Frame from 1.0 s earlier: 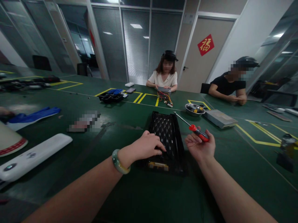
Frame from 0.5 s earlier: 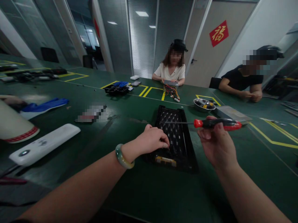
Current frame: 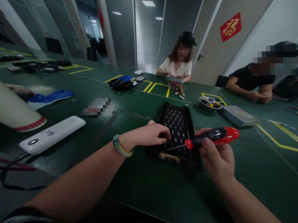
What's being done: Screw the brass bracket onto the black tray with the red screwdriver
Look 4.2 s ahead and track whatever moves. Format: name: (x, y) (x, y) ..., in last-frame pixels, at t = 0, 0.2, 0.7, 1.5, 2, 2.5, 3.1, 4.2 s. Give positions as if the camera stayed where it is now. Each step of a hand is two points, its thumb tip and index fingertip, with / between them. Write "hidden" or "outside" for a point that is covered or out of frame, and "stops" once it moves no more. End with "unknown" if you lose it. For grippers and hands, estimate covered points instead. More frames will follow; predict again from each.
red and black screwdriver: (205, 140) (201, 139) (203, 145) (199, 143) (217, 135) (205, 134) (210, 130) (219, 134)
left hand: (167, 140)/(170, 141) (165, 144)/(163, 145) (161, 150)/(159, 150) (160, 151)/(162, 151) (161, 151)/(162, 152) (164, 146)/(165, 149) (170, 147)/(172, 140) (175, 138)/(175, 138)
right hand: (202, 138)/(199, 135) (199, 137)/(195, 134) (196, 142)/(195, 139) (189, 146)/(193, 131) (210, 130)/(215, 120) (199, 132)/(204, 125) (208, 125)/(210, 122) (213, 128)/(218, 125)

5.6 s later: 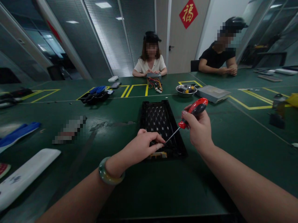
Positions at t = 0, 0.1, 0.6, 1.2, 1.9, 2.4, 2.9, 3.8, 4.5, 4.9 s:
red and black screwdriver: (189, 118) (188, 119) (186, 120) (188, 124) (185, 123) (174, 122) (177, 123) (190, 113) (178, 120) (185, 115)
left hand: (162, 145)/(164, 143) (162, 147)/(163, 147) (163, 148)/(163, 149) (162, 148)/(165, 149) (161, 149)/(163, 150) (161, 150)/(162, 151) (161, 150)/(162, 151) (146, 134)/(146, 135) (155, 140)/(153, 138) (153, 139)/(160, 135)
right hand: (183, 112)/(186, 110) (182, 113)/(185, 111) (181, 115)/(184, 113) (181, 119)/(186, 114) (178, 120)/(182, 113) (175, 121)/(176, 103) (173, 122)/(173, 118) (190, 108)/(185, 113) (177, 117)/(173, 119) (188, 108)/(181, 113)

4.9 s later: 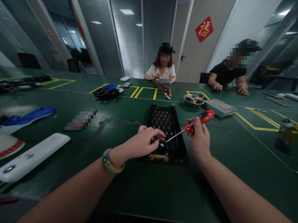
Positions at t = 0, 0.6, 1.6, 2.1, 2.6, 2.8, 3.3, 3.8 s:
red and black screwdriver: (193, 125) (198, 126) (200, 126) (206, 125) (199, 130) (199, 131) (190, 129) (190, 130)
left hand: (159, 141)/(166, 139) (166, 145)/(167, 146) (173, 154)/(171, 157) (174, 153)/(172, 156) (172, 151)/(172, 155) (173, 157)/(173, 156) (171, 157)/(171, 156) (170, 157)/(173, 155)
right hand: (196, 118)/(188, 121) (203, 116)/(193, 122) (201, 119)/(195, 123) (206, 118)/(199, 124) (197, 126)/(192, 129) (196, 126)/(192, 129) (188, 128)/(188, 122) (197, 127)/(187, 118)

